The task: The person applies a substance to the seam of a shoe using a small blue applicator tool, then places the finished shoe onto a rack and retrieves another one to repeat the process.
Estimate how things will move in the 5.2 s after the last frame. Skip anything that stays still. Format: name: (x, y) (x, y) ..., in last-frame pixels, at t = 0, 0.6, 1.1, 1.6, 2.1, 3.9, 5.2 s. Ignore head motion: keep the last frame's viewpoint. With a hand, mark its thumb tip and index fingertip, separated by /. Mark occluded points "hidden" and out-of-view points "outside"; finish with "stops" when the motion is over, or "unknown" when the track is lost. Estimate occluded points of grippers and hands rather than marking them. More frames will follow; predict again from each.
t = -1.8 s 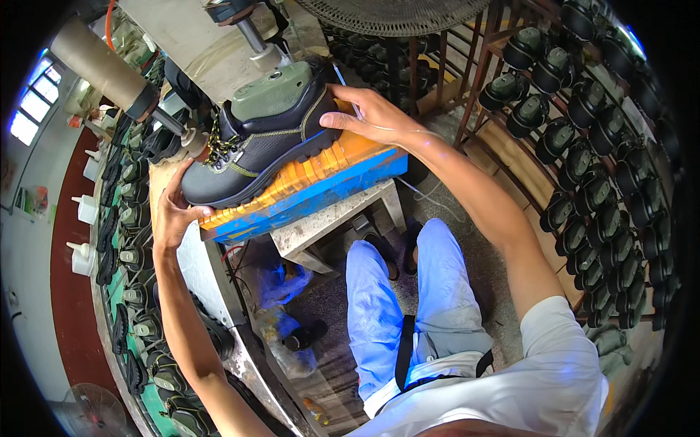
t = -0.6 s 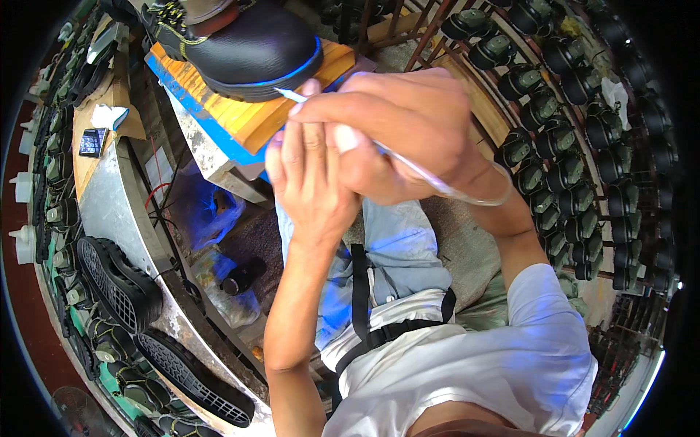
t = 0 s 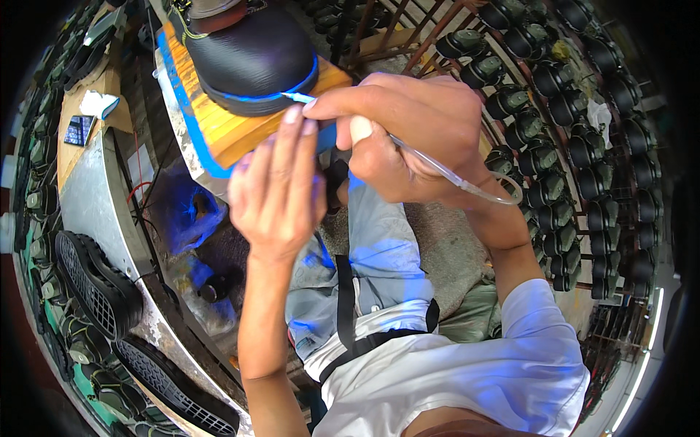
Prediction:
black safety shoe on a green last: (247, 52) (165, 62) (191, 31) (193, 56) (216, 27) outside outside
black rubber sole: (247, 106) (175, 88) (198, 55) (205, 87) (224, 43) (224, 31) outside
blue applicator pen with clear tube: (306, 101) (190, 74) (291, 27) (236, 76) (220, 42) outside hidden
orange and blue rotating platform: (246, 126) (211, 108) (223, 88) (221, 120) (235, 84) (231, 69) (231, 69)
left hand: (305, 164)/(304, 128) (142, 134)/(104, 134) (133, 118)/(102, 107) (161, 179)/(162, 161) (109, 139)/(116, 122) unknown
right hand: (352, 121)/(324, 101) (207, 82)/(194, 74) (302, 50)/(293, 33) (271, 93)/(246, 83) (244, 57)/(225, 47) (244, 51)/(260, 6) outside

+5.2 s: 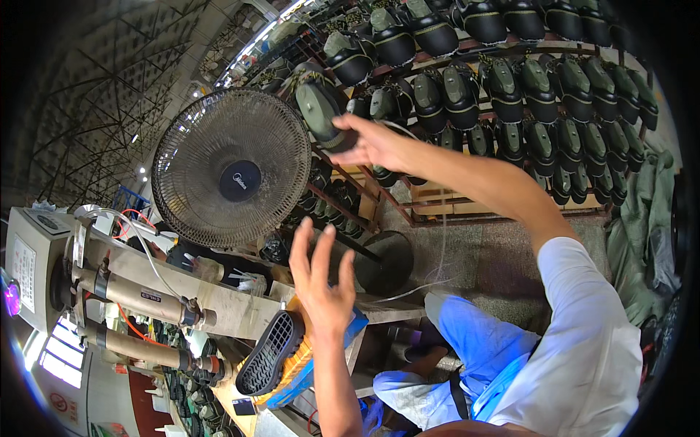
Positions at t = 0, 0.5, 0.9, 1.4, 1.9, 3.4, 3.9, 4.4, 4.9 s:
black safety shoe on a green last: (324, 111) hidden hidden hidden hidden (314, 75) (314, 75) hidden hidden
black safety shoe on a green last: (348, 58) hidden hidden hidden hidden (357, 86) (353, 390) (249, 376) (253, 352)
black rubber sole: (269, 352) (263, 355) (246, 408) outside (279, 432) stops
black rubber sole: outside outside outside outside outside (278, 346) (273, 351) (280, 345) (280, 342)
blue applicator pen with clear tube: hidden hidden (375, 284) (352, 326) (367, 351) hidden (390, 328) (300, 294) (292, 278)
left hand: (347, 255)/(331, 227) (320, 290)/(303, 296) (306, 379)/(296, 373) outside outside (245, 377)/(238, 373) (310, 398)/(279, 376) (269, 410)/(226, 406) (264, 389)/(225, 369)
right hand: (335, 121)/(333, 128) (354, 125)/(339, 124) (385, 308)/(376, 308) (365, 347)/(359, 349) (384, 377)/(375, 375) (367, 97)/(361, 102) (430, 366)/(410, 350) (319, 346)/(295, 308) (313, 326)/(286, 295)

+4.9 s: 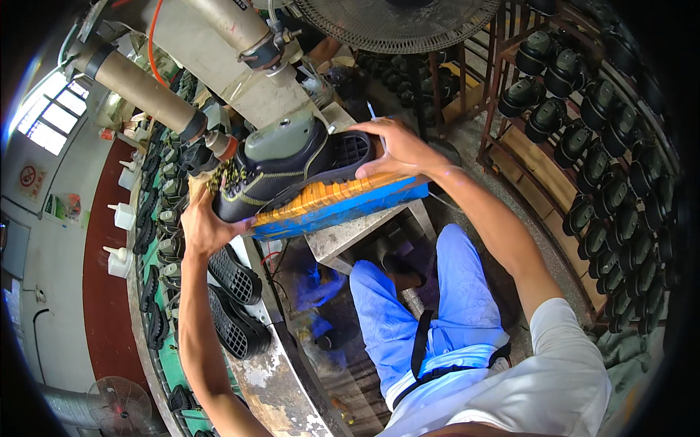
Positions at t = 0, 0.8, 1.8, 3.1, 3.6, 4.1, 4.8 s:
black safety shoe on a green last: (273, 166) (299, 157) (300, 159) (299, 160) (316, 201) (329, 160) (290, 210)
black rubber sole: (312, 173) (313, 183) (308, 188) (310, 184) (331, 241) (333, 206) (298, 241)
blue applicator pen with clear tube: (373, 114) (361, 108) hidden (368, 112) (415, 194) (371, 200) (309, 236)
orange and blue rotating platform: (334, 200) (334, 200) (334, 200) (334, 200) (352, 221) (343, 198) (321, 235)
left hand: (251, 218)/(219, 172) (276, 215)/(244, 169) (254, 215)/(236, 174) (254, 222)/(234, 181) (348, 260)/(320, 247) (457, 202)/(436, 187) (297, 279)/(286, 269)
right hand: (359, 177)/(349, 126) (363, 164)/(346, 123) (364, 158)/(350, 121) (353, 147)/(343, 120) (442, 217)/(423, 207) (392, 220)/(381, 210) (331, 242)/(320, 236)

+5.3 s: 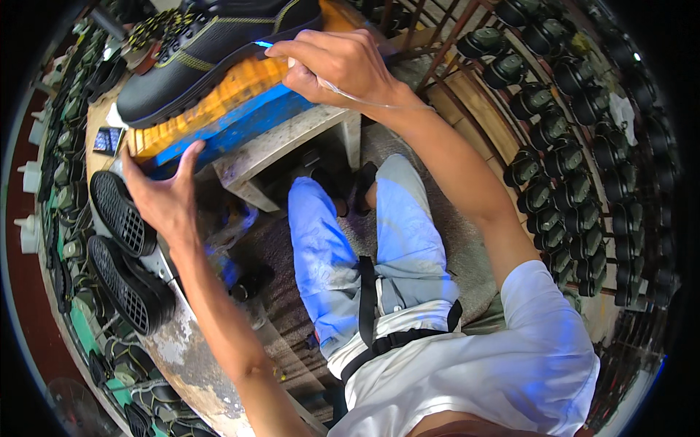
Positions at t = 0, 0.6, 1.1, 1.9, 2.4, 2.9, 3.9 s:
black safety shoe on a green last: (213, 57) (223, 58) (236, 40) (222, 46) (226, 37) outside outside
black rubber sole: (219, 81) (230, 108) (250, 62) (229, 78) (247, 59) (276, 34) hidden
blue applicator pen with clear tube: (270, 47) (252, 103) (243, 60) (408, 28) (304, 28) hidden hidden
orange and blue rotating platform: (235, 109) (257, 131) (256, 104) (242, 108) (236, 124) (255, 105) (255, 105)
left hand: (197, 140)/(128, 141) (216, 190)/(216, 178) (147, 157)/(148, 144) (128, 149)/(129, 134) (193, 88)/(153, 62) (270, 24)/outside unknown
right hand: (293, 62)/(275, 51) (282, 122)/(267, 109) (260, 80)/(250, 66) (442, 50)/(406, 21) (248, 106)/(288, 36) (268, 56)/(274, 8) (638, 100)/(594, 54)

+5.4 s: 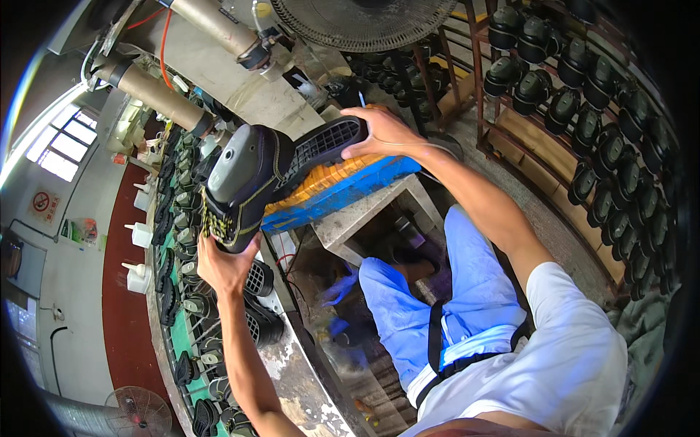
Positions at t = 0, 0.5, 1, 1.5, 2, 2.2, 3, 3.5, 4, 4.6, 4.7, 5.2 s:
black safety shoe on a green last: (245, 184) (302, 137) (300, 141) (286, 152) (298, 142) (297, 144) (282, 154) (288, 150) (302, 143) (319, 203) (324, 204) (335, 156)
black rubber sole: (312, 153) (317, 168) (317, 167) (307, 175) (318, 163) (314, 169) (306, 173) (307, 170) (312, 174) (325, 215) (332, 212) (340, 180)
blue applicator pen with clear tube: (362, 101) (352, 101) (350, 101) (350, 100) (349, 100) (348, 100) hidden hidden (354, 106) (427, 173) (419, 174) (366, 183)
orange and blue rotating platform: (334, 188) (334, 188) (334, 188) (334, 188) (334, 188) (334, 188) (334, 188) (334, 188) (334, 188) (343, 210) (350, 210) (350, 191)
left hand: (256, 235)/(211, 220) (284, 191)/(252, 164) (289, 194)/(254, 159) (257, 206)/(243, 175) (290, 195)/(255, 163) (286, 191)/(254, 166) (248, 200)/(238, 179) (252, 202)/(238, 176) (253, 205)/(237, 181) (323, 230)/(294, 218) (337, 233)/(310, 219) (432, 185)/(405, 166)
right hand: (345, 157)/(343, 112) (353, 152)/(338, 122) (355, 147)/(340, 119) (357, 144)/(342, 117) (357, 144)/(342, 118) (354, 149)/(337, 121) (357, 144)/(342, 115) (351, 139)/(337, 114) (347, 139)/(339, 122) (442, 160)/(430, 161) (438, 161)/(424, 161) (383, 200)/(372, 194)

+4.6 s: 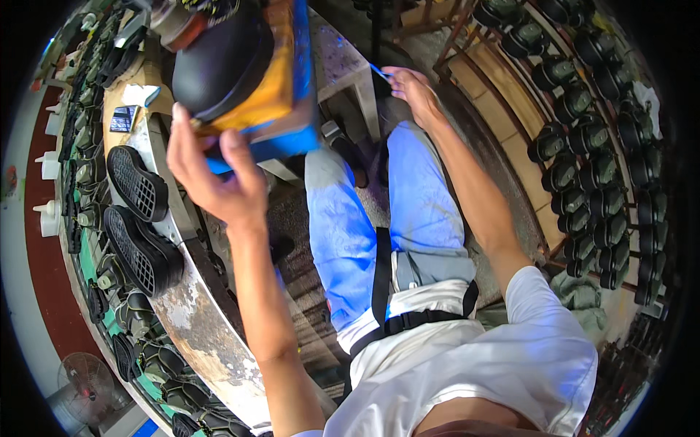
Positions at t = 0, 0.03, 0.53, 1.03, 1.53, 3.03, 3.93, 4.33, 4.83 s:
black safety shoe on a green last: (222, 57) (231, 57) (269, 11) (264, 23) (267, 16) (222, 19) (234, 8) (247, 8) (242, 13)
black rubber sole: (235, 101) (247, 95) (267, 50) (264, 63) (266, 53) (229, 45) (250, 25) (258, 32) (254, 43)
blue applicator pen with clear tube: (382, 73) (373, 72) (316, 45) (308, 65) (329, 36) (298, 15) (220, 44) (296, 4) outside
orange and blue rotating platform: (262, 104) (272, 105) (274, 81) (274, 88) (278, 79) (256, 73) (254, 74) (275, 66) (270, 69)
left hand: (230, 125)/(186, 106) (251, 129)/(210, 106) (410, 79)/(375, 44) (393, 88)/(372, 59) (414, 86)/(393, 44) (188, 102)/(135, 99) (173, 136)/(163, 128) (157, 135)/(158, 121) (154, 127)/(151, 114)
right hand: (405, 62)/(389, 61) (403, 62)/(383, 57) (340, 77)/(323, 64) (338, 98)/(321, 78) (367, 70)/(337, 48) (318, 34)/(305, 21) (243, 50)/(226, 44) (311, 23)/(302, 12) outside

